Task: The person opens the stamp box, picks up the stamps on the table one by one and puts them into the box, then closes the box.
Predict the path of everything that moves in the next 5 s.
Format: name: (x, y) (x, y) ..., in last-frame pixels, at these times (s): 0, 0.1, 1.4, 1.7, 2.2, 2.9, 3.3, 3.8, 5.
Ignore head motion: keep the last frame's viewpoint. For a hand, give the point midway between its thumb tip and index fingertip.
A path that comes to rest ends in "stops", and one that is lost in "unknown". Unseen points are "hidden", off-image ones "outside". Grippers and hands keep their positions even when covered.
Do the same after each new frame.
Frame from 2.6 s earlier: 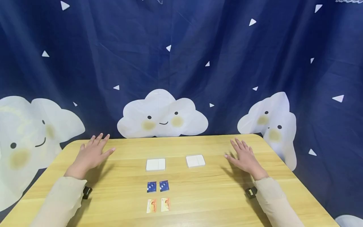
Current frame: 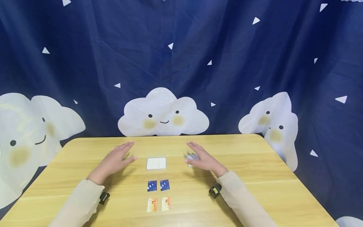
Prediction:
left hand: (133, 151) (134, 151) (146, 155) (147, 157) (148, 159) (148, 163) (147, 164) stops
right hand: (185, 152) (183, 152) (166, 159) (164, 160) (164, 161) (163, 163) stops

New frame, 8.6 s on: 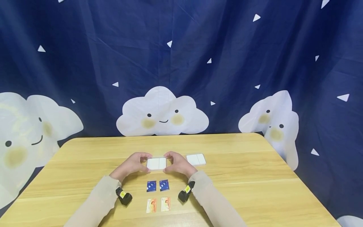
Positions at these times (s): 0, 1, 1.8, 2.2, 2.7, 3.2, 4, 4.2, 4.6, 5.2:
left hand: (150, 166) (150, 164) (146, 162) (146, 159) (145, 154) (147, 150) (149, 147) stops

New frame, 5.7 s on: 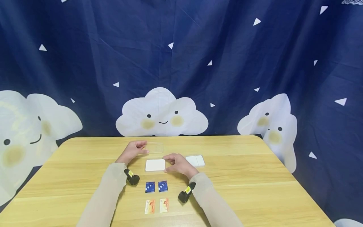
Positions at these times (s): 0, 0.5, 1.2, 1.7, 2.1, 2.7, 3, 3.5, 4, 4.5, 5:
left hand: (146, 146) (146, 146) (145, 146) (146, 145) (147, 143) (152, 143) (155, 143) (167, 146) (177, 148) (184, 153) (187, 156)
right hand: (162, 166) (162, 166) (162, 165) (161, 166) (162, 164) (171, 158) (180, 157) (192, 156) (199, 158) (202, 158) (203, 159)

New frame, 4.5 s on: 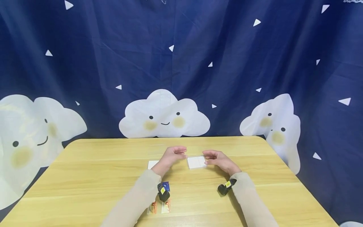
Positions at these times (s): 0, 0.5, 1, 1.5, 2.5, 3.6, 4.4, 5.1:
left hand: (185, 154) (189, 157) (189, 160) (188, 162) (189, 164) stops

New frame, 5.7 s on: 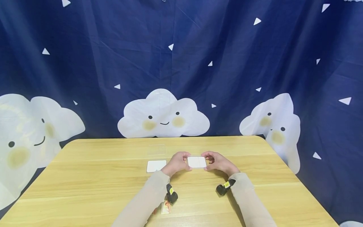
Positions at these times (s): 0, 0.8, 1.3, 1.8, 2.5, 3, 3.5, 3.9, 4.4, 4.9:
left hand: (191, 164) (191, 164) (190, 163) (189, 162) (187, 155) (187, 150) (184, 146) stops

